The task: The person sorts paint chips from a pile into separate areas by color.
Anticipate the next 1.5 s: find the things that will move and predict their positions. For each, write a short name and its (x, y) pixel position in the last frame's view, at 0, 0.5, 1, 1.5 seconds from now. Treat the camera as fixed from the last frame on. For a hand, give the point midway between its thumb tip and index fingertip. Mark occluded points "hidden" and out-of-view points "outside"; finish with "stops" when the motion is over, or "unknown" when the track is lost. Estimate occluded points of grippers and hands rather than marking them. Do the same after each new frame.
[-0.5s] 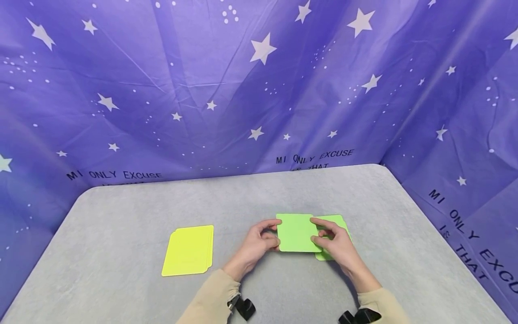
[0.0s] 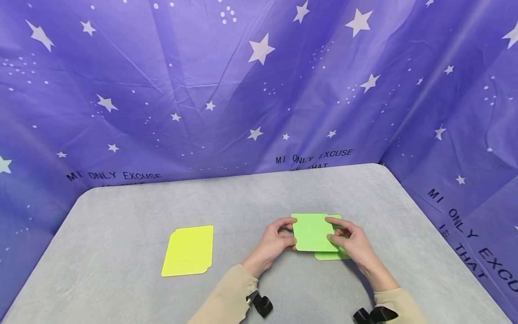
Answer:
green paint chip: (314, 232) (324, 235) stops
left hand: (301, 233) (311, 236) (301, 243) (281, 249)
right hand: (332, 229) (339, 231) (341, 228) (354, 227)

